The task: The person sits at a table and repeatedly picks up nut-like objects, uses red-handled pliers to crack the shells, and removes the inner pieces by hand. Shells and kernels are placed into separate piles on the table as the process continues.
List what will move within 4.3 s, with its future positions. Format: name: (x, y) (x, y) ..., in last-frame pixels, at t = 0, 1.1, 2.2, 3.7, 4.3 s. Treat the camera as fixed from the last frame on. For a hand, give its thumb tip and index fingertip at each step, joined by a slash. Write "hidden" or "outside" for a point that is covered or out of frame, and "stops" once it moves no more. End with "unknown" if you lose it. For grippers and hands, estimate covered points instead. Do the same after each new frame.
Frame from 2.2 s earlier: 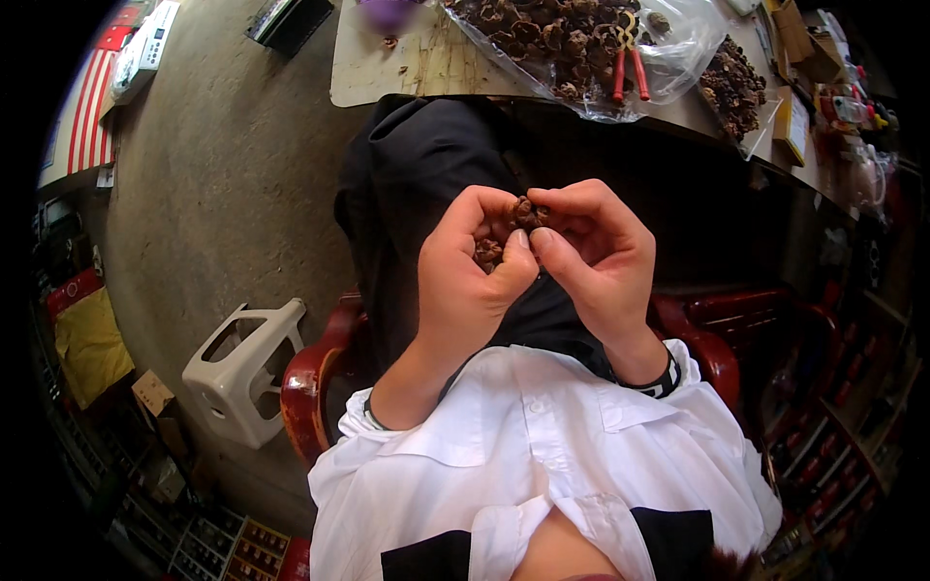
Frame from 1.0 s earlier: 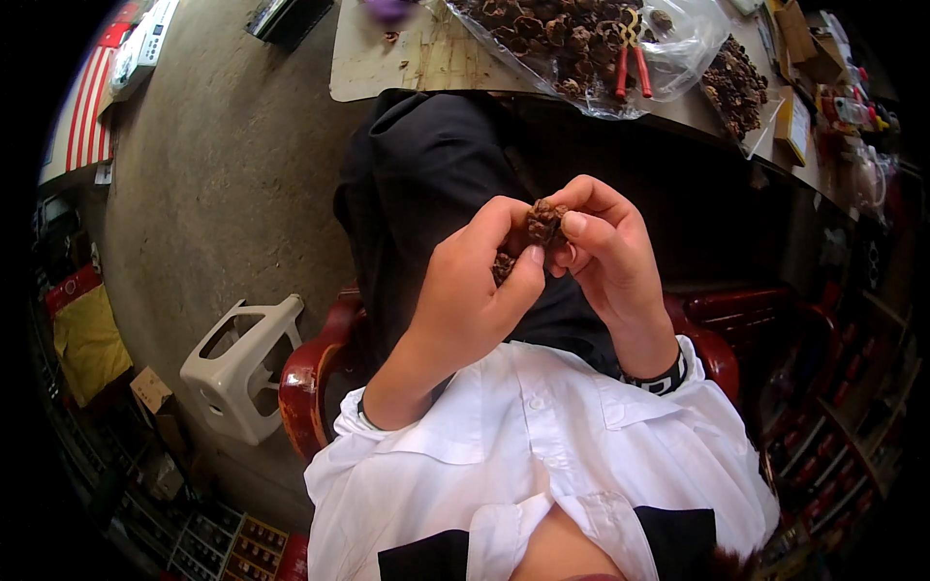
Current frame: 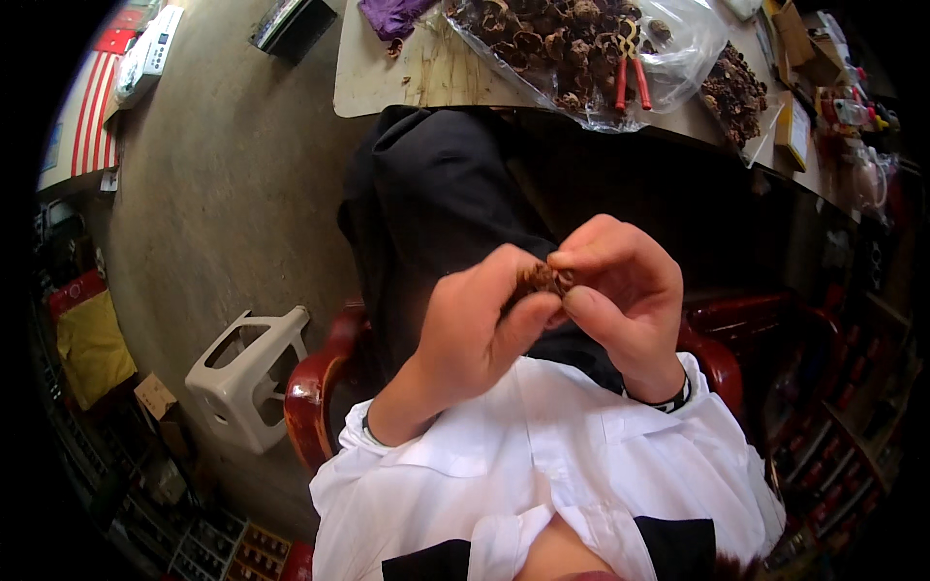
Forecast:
walnut: hidden hidden hidden (575, 88) (554, 71)
left hand: (557, 299)/(541, 290) (608, 216)/(578, 209) outside/(334, 574) (570, 89)/(572, 68) (554, 85)/(547, 55)
right hand: (570, 297)/(563, 261) (560, 182)/(543, 183) (668, 63)/(668, 53) (616, 89)/(625, 80) (612, 105)/(630, 100)

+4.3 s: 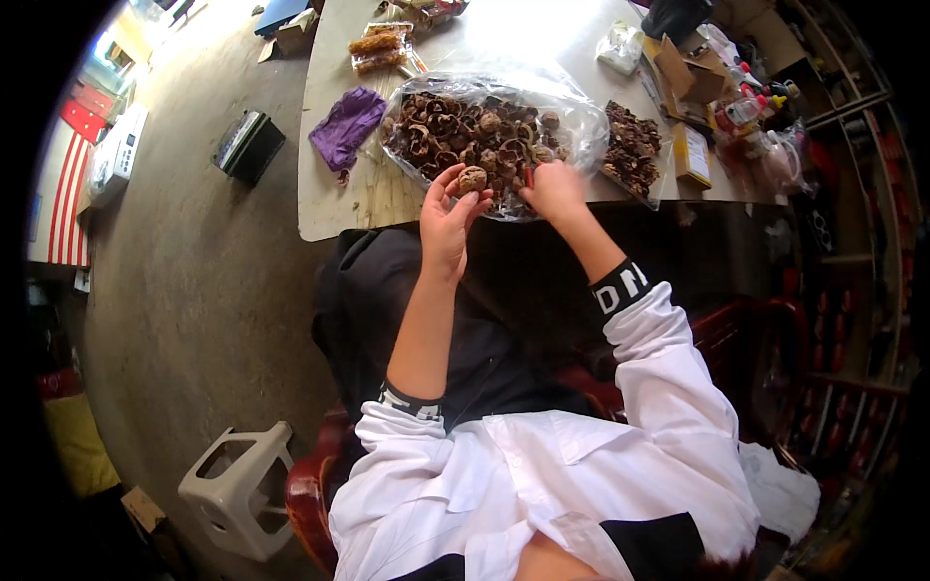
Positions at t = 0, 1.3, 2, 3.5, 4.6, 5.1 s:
red-handled pliers: (527, 171) (506, 261) (506, 261) (511, 280) (516, 278) (511, 271)
walnut: (472, 180) (479, 218) (468, 216) (484, 239) (487, 237) (479, 233)
left hand: (474, 192)/(465, 168) (489, 235)/(471, 200) (472, 229)/(465, 193) (465, 233)/(489, 213) (464, 227)/(493, 216) (463, 227)/(485, 208)
right hand: (527, 194)/(541, 185) (556, 305)/(510, 288) (509, 317)/(486, 313) (545, 319)/(471, 304) (559, 307)/(478, 284) (550, 298)/(475, 278)

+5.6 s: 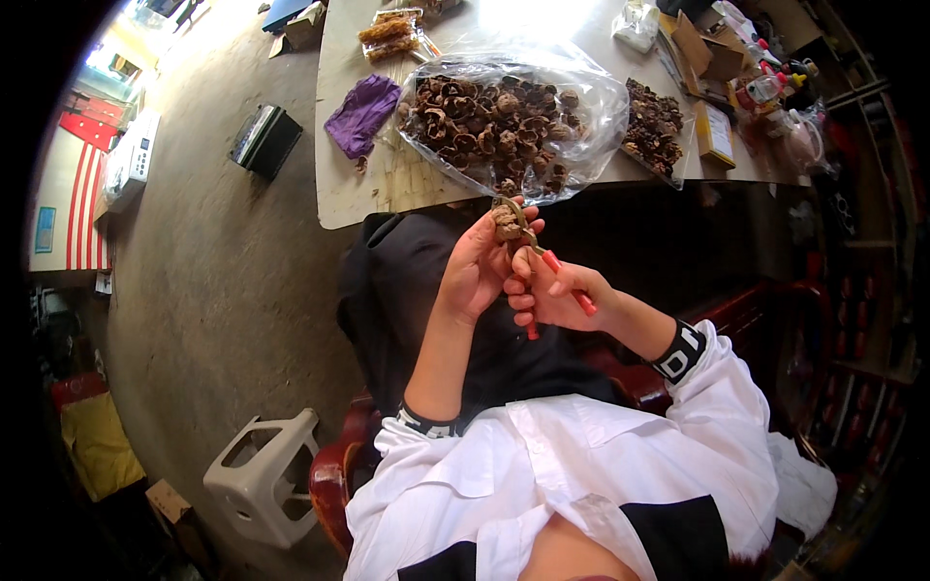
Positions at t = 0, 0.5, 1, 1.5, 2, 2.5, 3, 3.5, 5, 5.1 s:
red-handled pliers: (535, 256) (525, 256) (552, 142) (540, 151) stops
walnut: (509, 224) (503, 239) (496, 210) (520, 245) (549, 295) (545, 284) (507, 244) (518, 266) (499, 244) (499, 243)
left hand: (486, 216)/(516, 198) (485, 210)/(508, 207) (490, 217)/(490, 188) (514, 253)/(528, 227) (559, 325)/(559, 272) (550, 308)/(558, 258) (509, 259)/(505, 216) (496, 265)/(515, 243) (487, 247)/(496, 219) (489, 247)/(497, 219)
right hand: (555, 291)/(529, 275) (583, 275)/(499, 266) (548, 164)/(560, 165) (537, 264)/(516, 226) (565, 329)/(555, 275) (607, 279)/(567, 230) (554, 170)/(533, 159) (538, 240)/(497, 233) (518, 249)/(510, 218) (518, 249)/(511, 218)

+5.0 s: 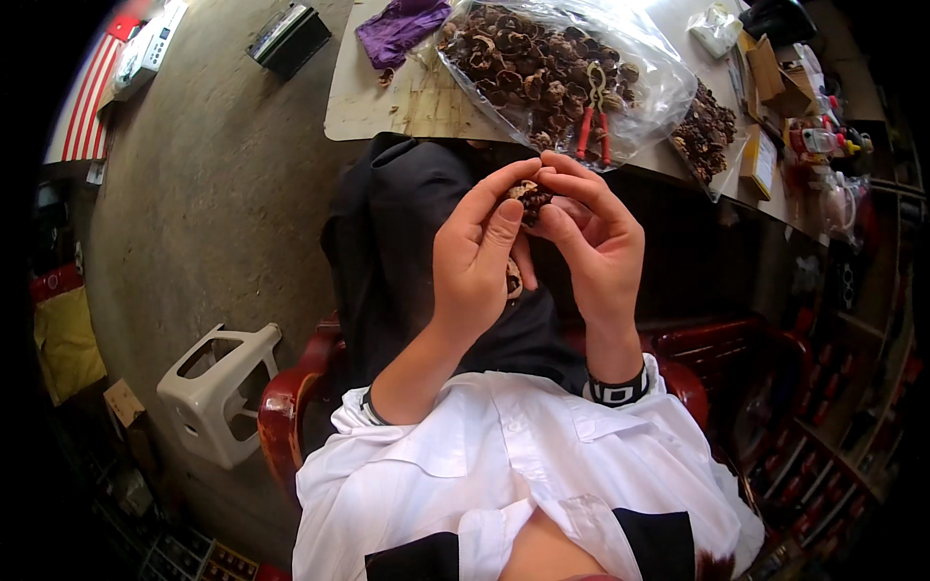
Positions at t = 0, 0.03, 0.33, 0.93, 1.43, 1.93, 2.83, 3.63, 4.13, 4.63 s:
walnut: (529, 200) (529, 200) (534, 203) (558, 203) (559, 212) (568, 216) (568, 218) (579, 205) (579, 201) (612, 271)
walnut shell half: (511, 280) (513, 280) (522, 282) (495, 275) (519, 261) (477, 241) (506, 247) hidden hidden hidden
left hand: (516, 201)/(533, 172) (517, 201)/(533, 172) (521, 205)/(537, 178) (494, 195)/(514, 171) (550, 233)/(548, 225) (534, 219)/(520, 217) (542, 236)/(539, 226) (554, 220)/(566, 198) (529, 118)/(515, 120) (569, 304)/(577, 245)
right hand: (548, 212)/(549, 175) (548, 213)/(550, 176) (553, 213)/(554, 178) (570, 203)/(552, 175) (583, 212)/(553, 165) (593, 210)/(557, 158) (583, 223)/(559, 162) (593, 204)/(569, 152) (598, 200)/(578, 148) (658, 275)/(596, 172)

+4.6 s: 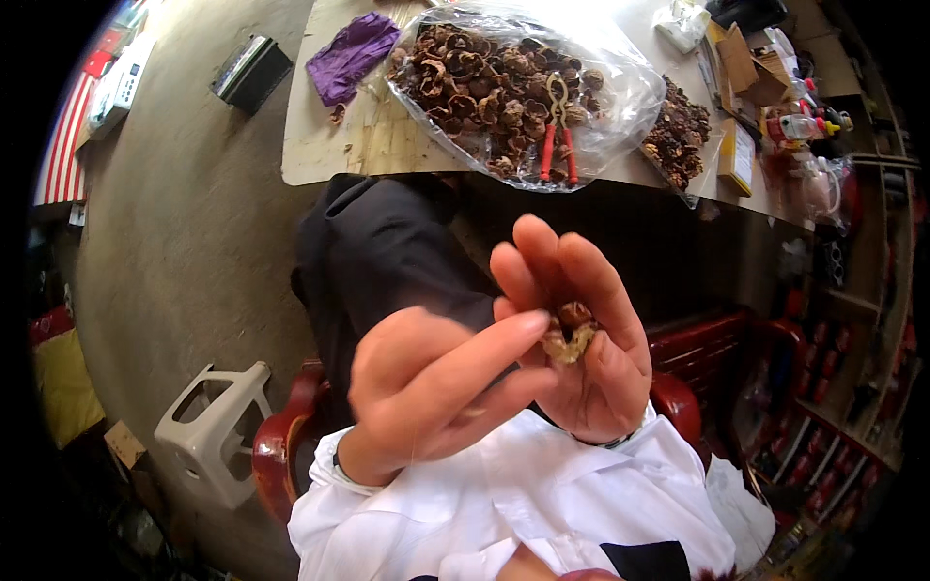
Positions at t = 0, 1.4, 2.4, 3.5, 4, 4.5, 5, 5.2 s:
walnut: (567, 334) (522, 332) (535, 275) (527, 270) (510, 176) (519, 127) (500, 127) (489, 150)
walnut shell half: hidden (427, 360) (470, 305) (476, 283) (487, 193) (501, 142) (470, 142) (462, 165)
left hand: (528, 361)/(525, 311) (499, 358)/(520, 335) (526, 295)/(530, 288) (527, 270)/(532, 263) (533, 183)/(534, 184) (529, 136)/(531, 128) (514, 135)/(524, 138) (504, 156)/(516, 152)
right hand: (617, 340)/(545, 222) (542, 363)/(526, 294) (557, 278)/(546, 247) (559, 278)/(548, 247) (570, 191)/(562, 176) (538, 120)/(535, 120) (559, 99)/(556, 103) (560, 107)/(571, 106)

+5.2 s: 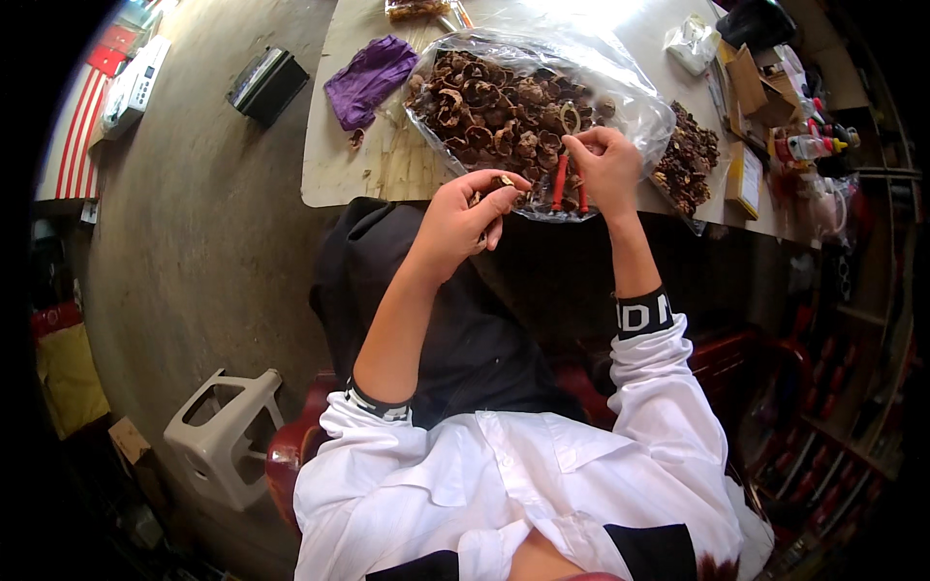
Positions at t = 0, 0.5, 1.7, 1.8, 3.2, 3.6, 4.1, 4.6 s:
walnut: (503, 184) (498, 230) (486, 280) (487, 279) (467, 301) (473, 332) (498, 341) (506, 328)
walnut shell half: (477, 199) (468, 247) (452, 299) (453, 298) (429, 324) (428, 350) (454, 358) (474, 359)
left hand: (517, 192)/(528, 186) (514, 240)/(527, 230) (501, 297)/(515, 278) (500, 296)/(515, 277) (482, 317)/(500, 299) (488, 355)/(502, 339) (515, 361)/(514, 350) (529, 350)/(510, 331)
right hand: (571, 137)/(581, 136) (583, 137)/(597, 150) (616, 163)/(625, 154) (619, 162)/(626, 158) (550, 103)/(561, 108) (581, 98)/(582, 101) (524, 339)/(515, 311) (531, 325)/(526, 314)

